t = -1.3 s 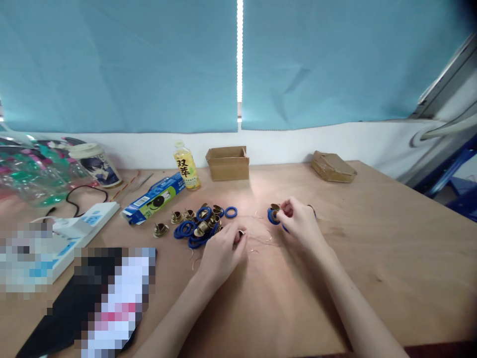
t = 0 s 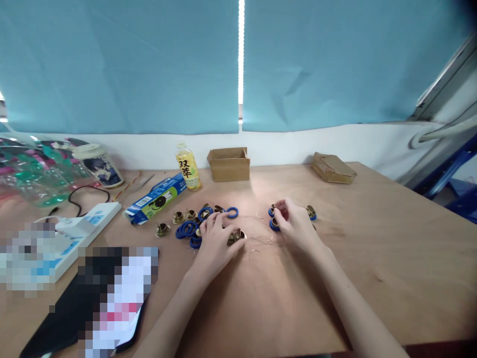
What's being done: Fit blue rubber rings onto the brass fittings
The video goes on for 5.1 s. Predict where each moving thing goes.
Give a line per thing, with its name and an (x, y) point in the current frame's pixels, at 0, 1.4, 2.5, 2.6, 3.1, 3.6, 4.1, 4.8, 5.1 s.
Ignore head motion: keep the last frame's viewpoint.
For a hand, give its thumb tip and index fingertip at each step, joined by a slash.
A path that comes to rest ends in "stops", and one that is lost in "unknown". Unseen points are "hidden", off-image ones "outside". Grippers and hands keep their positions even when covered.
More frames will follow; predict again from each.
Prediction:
brass fitting: (236, 237) (241, 239) (235, 240) (234, 240) (233, 238) (236, 237) (243, 227) stops
left hand: (242, 239)/(240, 234) (249, 223)/(249, 234) (258, 235)/(257, 248) (256, 234)/(255, 248) (255, 233)/(254, 242) (245, 220)/(245, 229) (243, 224)/(244, 215) (246, 231)/(244, 219) (243, 228)/(241, 219)
right hand: (276, 210)/(276, 209) (266, 213)/(276, 229) (258, 222)/(244, 219) (257, 222)/(244, 221) (254, 221)/(247, 224) (252, 222)/(255, 232) (257, 217)/(261, 232) (257, 226)/(250, 236) (259, 221)/(257, 232)

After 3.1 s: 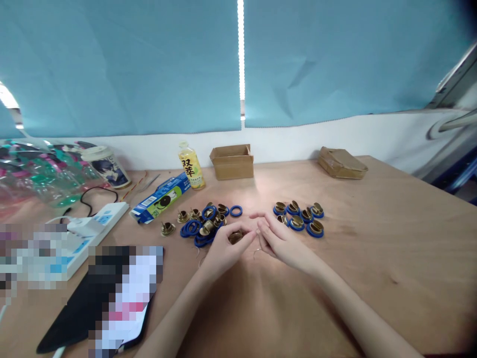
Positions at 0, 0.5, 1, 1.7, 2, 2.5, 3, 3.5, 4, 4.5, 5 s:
brass fitting: (236, 237) (239, 236) (246, 225) (247, 226) (246, 226) (248, 229) (250, 232) (249, 230) (249, 228) stops
left hand: (258, 232)/(258, 241) (248, 219)/(248, 228) (245, 223)/(247, 213) (249, 230)/(246, 218) (246, 227)/(244, 217) (253, 236)/(249, 224) (252, 232)/(251, 225) (247, 226)/(247, 224) (245, 224)/(244, 220) (247, 226)/(244, 222) (243, 218)/(242, 216)
right hand: (257, 219)/(251, 223) (256, 220)/(259, 230) (260, 216)/(265, 231) (260, 225)/(253, 235) (262, 219)/(260, 231) (257, 227)/(264, 240) (257, 225)/(262, 236) (254, 226)/(261, 241) (251, 228)/(260, 248) (250, 229)/(255, 247) (253, 223)/(253, 229)

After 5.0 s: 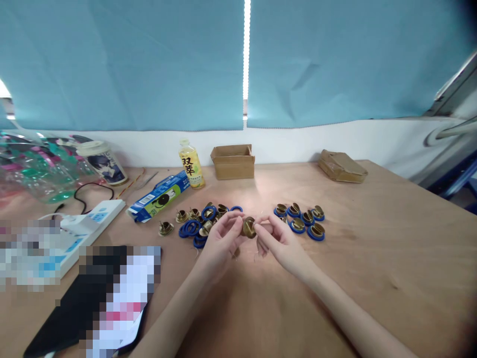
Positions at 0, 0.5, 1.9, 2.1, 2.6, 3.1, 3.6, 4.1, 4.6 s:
brass fitting: (249, 228) (253, 232) (231, 216) (235, 218) (247, 229) (257, 230) stops
blue rubber ring: (236, 211) (236, 211) (250, 198) (270, 215) (260, 228) stops
left hand: (245, 219)/(244, 217) (258, 228)/(254, 228) (238, 213)/(234, 211) (245, 221)/(234, 209) (257, 237)/(254, 219) (264, 239)/(264, 219) (260, 234)/(261, 216) (256, 235)/(256, 215) (254, 230)/(254, 216)
right hand: (255, 224)/(255, 230) (255, 232)/(259, 228) (258, 206)/(252, 204) (272, 205)/(270, 213) (264, 220)/(260, 221) (259, 219)/(260, 223) (259, 215)/(265, 226) (259, 217)/(261, 228) (260, 221)/(262, 233)

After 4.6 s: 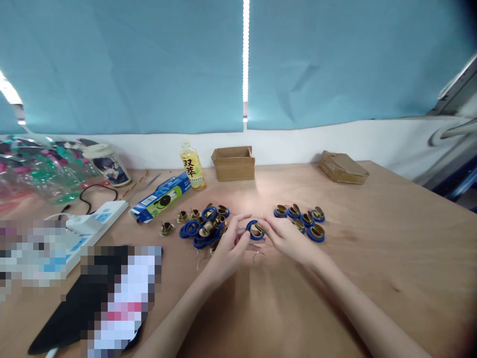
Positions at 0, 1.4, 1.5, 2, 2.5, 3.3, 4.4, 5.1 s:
left hand: (253, 231)/(253, 217) (260, 235)/(263, 225) (257, 232)/(259, 220) (251, 235)/(253, 217) (251, 231)/(254, 218) (245, 227)/(246, 217) (255, 233)/(252, 216) (253, 226)/(256, 218)
right hand: (259, 222)/(261, 234) (259, 223)/(262, 234) (260, 223)/(256, 230) (261, 233)/(250, 223) (259, 232)/(248, 223) (257, 229)/(249, 227) (260, 229)/(251, 219) (259, 222)/(254, 218)

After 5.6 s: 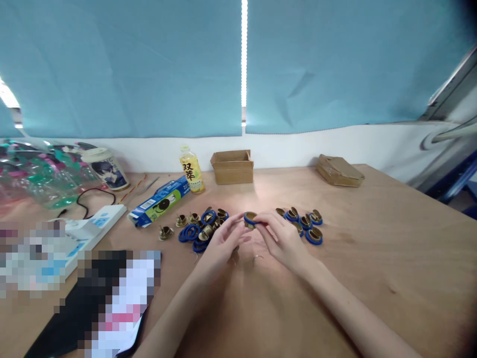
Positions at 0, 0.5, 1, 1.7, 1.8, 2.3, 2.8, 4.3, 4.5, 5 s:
brass fitting: (250, 218) (242, 227) (245, 237) (283, 201) (293, 196) (304, 204) hidden (302, 209) stops
blue rubber ring: (250, 220) (242, 227) (246, 236) (281, 201) (291, 197) (302, 206) hidden (302, 211) stops
brass fitting: hidden hidden hidden hidden hidden hidden hidden (212, 216) (208, 215) (225, 208)
left hand: (245, 222)/(247, 214) (254, 239)/(241, 218) (254, 241)/(251, 228) (245, 236)/(242, 223) (244, 237)/(241, 227) (238, 236)/(237, 231) (242, 243)/(236, 240) (208, 203)/(214, 225) (202, 203)/(210, 225) (225, 209)/(225, 209)
right hand: (260, 227)/(251, 225) (283, 209)/(276, 209) (263, 222)/(261, 224) (288, 199)/(285, 202) (297, 195)/(294, 197) (307, 201)/(305, 204) (301, 200)/(297, 199) (227, 241)/(214, 232) (221, 235)/(215, 238) (257, 213)/(252, 212)

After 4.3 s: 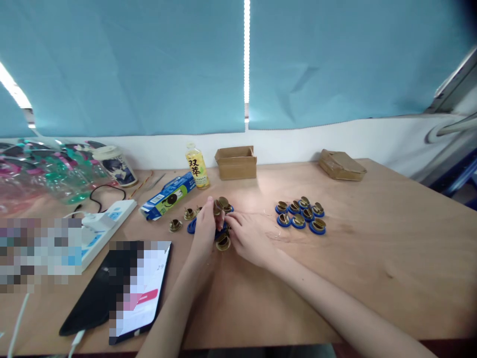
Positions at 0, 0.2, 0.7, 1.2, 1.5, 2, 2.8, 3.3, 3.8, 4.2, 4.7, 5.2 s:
brass fitting: (218, 209) (215, 208) (231, 201) (248, 216) (248, 217) (255, 224) (251, 221) (251, 221) (258, 224) (253, 227) (254, 225) (254, 222)
blue rubber ring: hidden hidden (254, 197) (265, 208) (260, 216) (254, 223) (251, 220) (251, 219) (258, 223) (253, 227) (253, 227) (256, 222)
left hand: (214, 196)/(221, 217) (209, 197)/(217, 217) (231, 202)/(230, 202) (251, 217)/(251, 208) (252, 217)/(255, 207) (254, 219)/(262, 214) (249, 217)/(254, 215) (249, 216)/(252, 214) (256, 222)/(261, 224) (251, 225)/(253, 229) (254, 232)/(254, 216) (257, 231)/(256, 216)
right hand: (232, 233)/(221, 224) (227, 227)/(221, 230) (261, 205)/(256, 205) (274, 214)/(266, 207) (269, 212)/(261, 211) (260, 215)/(258, 216) (260, 216)/(258, 227) (259, 221)/(253, 224) (263, 218)/(268, 231) (257, 222)/(256, 231) (260, 224)/(252, 220) (263, 222)/(256, 213)

